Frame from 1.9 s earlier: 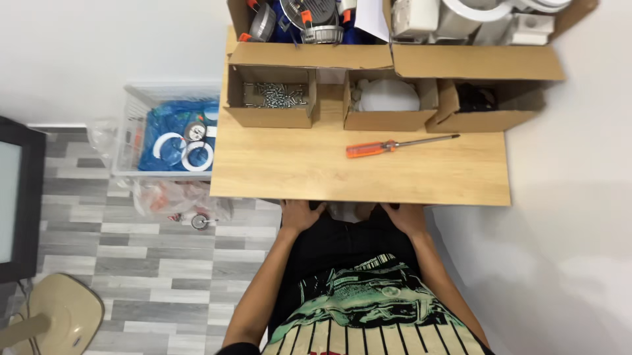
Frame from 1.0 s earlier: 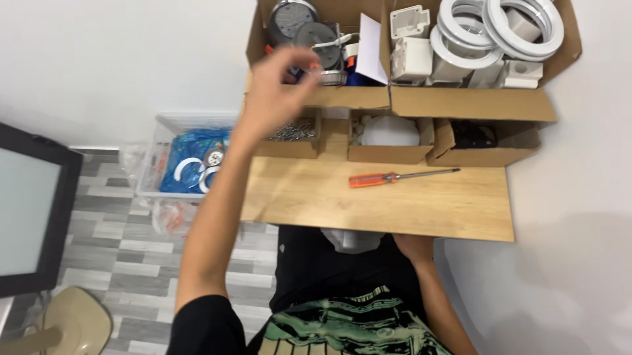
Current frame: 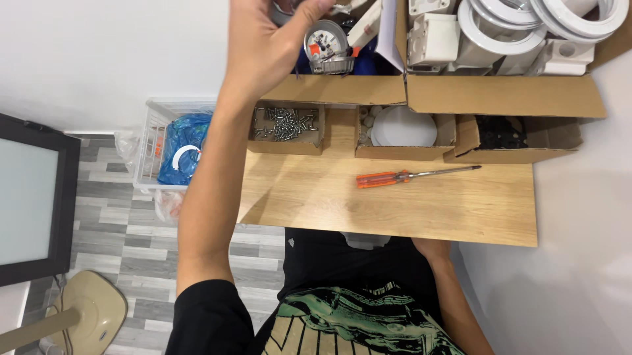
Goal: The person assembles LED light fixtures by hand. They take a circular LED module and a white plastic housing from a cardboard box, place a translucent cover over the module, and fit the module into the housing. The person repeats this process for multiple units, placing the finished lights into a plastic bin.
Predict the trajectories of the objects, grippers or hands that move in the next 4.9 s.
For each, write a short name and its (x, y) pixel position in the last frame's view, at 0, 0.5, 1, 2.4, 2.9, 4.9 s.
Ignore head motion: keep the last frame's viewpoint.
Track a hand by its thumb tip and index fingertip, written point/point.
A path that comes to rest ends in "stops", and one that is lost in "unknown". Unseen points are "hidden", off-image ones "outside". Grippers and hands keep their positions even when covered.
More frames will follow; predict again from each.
gray LED module with white driver: (284, 8) (129, 46) (22, 73) (332, 206) stops
white plastic housing ring: (582, 8) (582, 8) (582, 8) (582, 8) (582, 8) outside
orange-handled screwdriver: (417, 175) (417, 175) (417, 175) (417, 175) (429, 174) (454, 172)
right hand: (406, 223)/(418, 207) (410, 223)/(414, 215) (408, 218)/(416, 201) (389, 278)/(380, 258) (385, 191)/(383, 177) outside

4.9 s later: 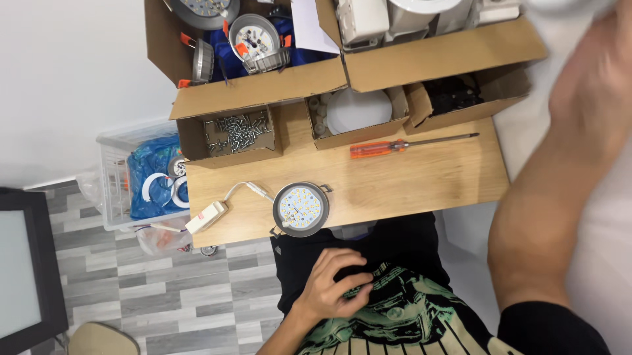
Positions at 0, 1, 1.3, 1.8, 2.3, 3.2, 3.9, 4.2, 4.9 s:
white plastic housing ring: (565, 12) (384, 199) (383, 194) (376, 195) stops
translucent round cover: (359, 111) (359, 111) (359, 111) (359, 111) (359, 111) (366, 117) (366, 114) (365, 146) (389, 206)
left hand: (371, 282)/(369, 277) (392, 230)/(398, 224) (389, 227)/(394, 223) (327, 136)/(371, 128) (345, 130)/(369, 118) (321, 130)/(367, 115) (341, 117)/(351, 113) (348, 167)/(356, 152) (400, 243)/(399, 198)
right hand: (611, 58)/outside (412, 208)/(422, 181) (410, 203)/(415, 180) (412, 195)/(419, 181) (415, 194)/(420, 184) (416, 192)/(420, 185) (417, 193)/(420, 187) (427, 194)/(426, 188) (417, 206)/(418, 191)

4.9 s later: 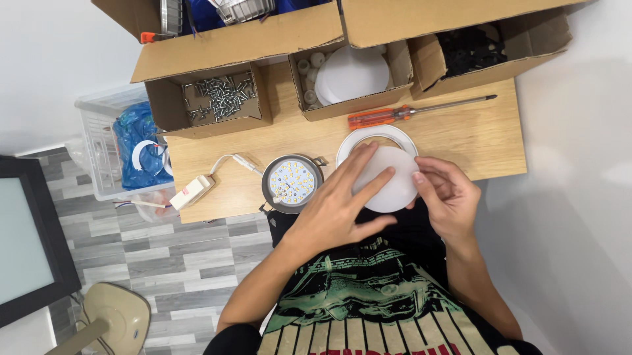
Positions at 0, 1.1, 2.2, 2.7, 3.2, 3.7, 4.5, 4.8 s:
gray LED module with white driver: (292, 183) (292, 183) (290, 183) (287, 200) (313, 282) (349, 271) (363, 176) (361, 167)
translucent round cover: (385, 178) (381, 165) (354, 166) (354, 166) (354, 166) (354, 166) hidden hidden
left hand: (395, 219)/(396, 171) (387, 199)/(379, 153) (294, 208)/(269, 199) (280, 225)/(265, 229) (288, 320)/(262, 299) (331, 308)/(302, 274) (347, 187)/(343, 163) (341, 171)/(340, 151)
right hand: (417, 178)/(418, 161) (433, 164)/(433, 151) (384, 185)/(385, 176) (376, 190)/(379, 181) (354, 281)/(358, 265) (386, 280)/(394, 241) (382, 172)/(390, 155) (373, 176)/(381, 144)

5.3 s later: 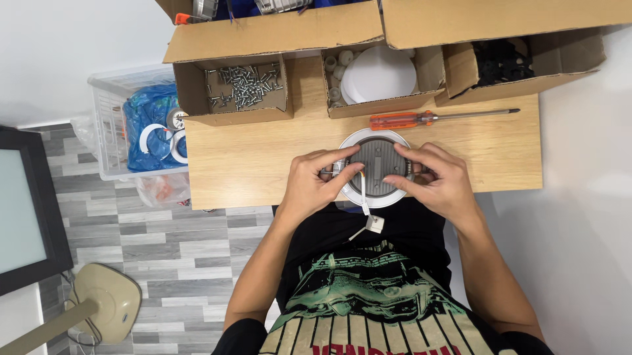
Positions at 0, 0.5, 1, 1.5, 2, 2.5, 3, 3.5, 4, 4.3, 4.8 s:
gray LED module with white driver: (377, 167) (377, 167) (377, 167) (378, 168) (380, 167) (386, 168) (387, 168) (383, 192) (388, 206) (385, 210) (381, 220)
white plastic housing ring: (375, 168) (375, 168) (375, 168) (375, 168) (375, 168) (379, 166) (380, 167) (395, 192) (410, 208) (406, 210) (401, 217)
left hand: (360, 170)/(360, 148) (361, 168)/(360, 147) (361, 168)/(361, 149) (361, 172)/(361, 155) (362, 165)/(369, 148) (394, 197)/(394, 136) (395, 191)/(405, 143) (404, 223)/(409, 173) (411, 243)/(407, 175) (403, 253)/(402, 181) (406, 262)/(393, 198)
right hand: (388, 175)/(395, 146) (389, 176)/(395, 146) (388, 176)/(395, 148) (389, 177)/(396, 148) (388, 177)/(394, 146) (385, 178)/(393, 149) (389, 175)/(406, 154) (403, 231)/(425, 156) (396, 268)/(434, 164) (389, 269)/(426, 166) (406, 183)/(375, 157)

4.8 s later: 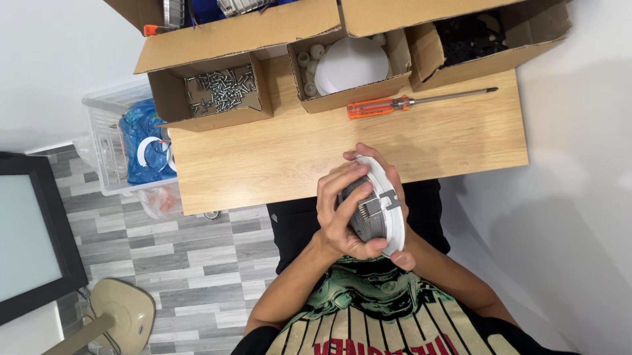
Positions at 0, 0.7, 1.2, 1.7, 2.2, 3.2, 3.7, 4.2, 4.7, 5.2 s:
gray LED module with white driver: (366, 209) (362, 205) (366, 205) (368, 206) (338, 217) (291, 210) hidden hidden hidden hidden
white plastic housing ring: (387, 205) (384, 202) (391, 201) (389, 202) (362, 210) (278, 209) (193, 270) (11, 234) (72, 134) (124, 120)
translucent round cover: hidden hidden hidden hidden (364, 214) (275, 210) (188, 273) (8, 235) (71, 134) (124, 120)
left hand: (389, 248)/(372, 185) (385, 236)/(369, 181) (391, 241)/(381, 184) (397, 249)/(370, 174) (351, 261)/(345, 177) (264, 191)/(291, 194) (135, 256)/(161, 232) outside (58, 145)/(69, 138) (124, 126)/(111, 128)
right hand: (391, 171)/(360, 148) (386, 162)/(355, 146) (387, 165)/(351, 153) (397, 268)/(406, 150) (340, 266)/(363, 197) (334, 250)/(315, 208) (296, 275)/(274, 247) (309, 239)/(297, 219) (312, 232)/(307, 212) (352, 211)/(332, 216)

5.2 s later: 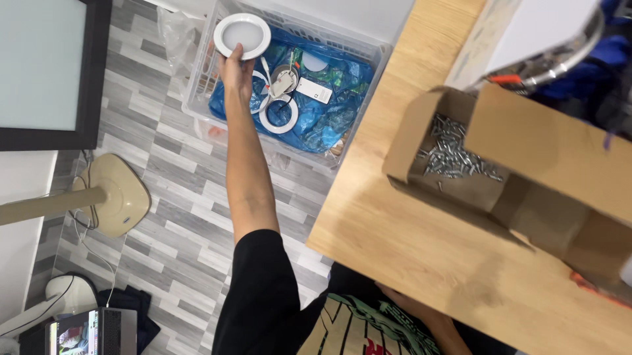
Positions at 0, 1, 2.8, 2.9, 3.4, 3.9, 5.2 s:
white plastic housing ring: (242, 36) (254, 47) stops
translucent round cover: (242, 36) (255, 48) stops
gray LED module with short cable: hidden outside hidden (409, 95) (362, 212) (385, 208) outside
left hand: (241, 45)/(223, 36) (240, 38)/(223, 22) unknown
right hand: (411, 273)/(388, 264) (379, 282)/(388, 256) (404, 289)/(409, 269) (405, 291)/(409, 270) outside/(435, 350) outside outside

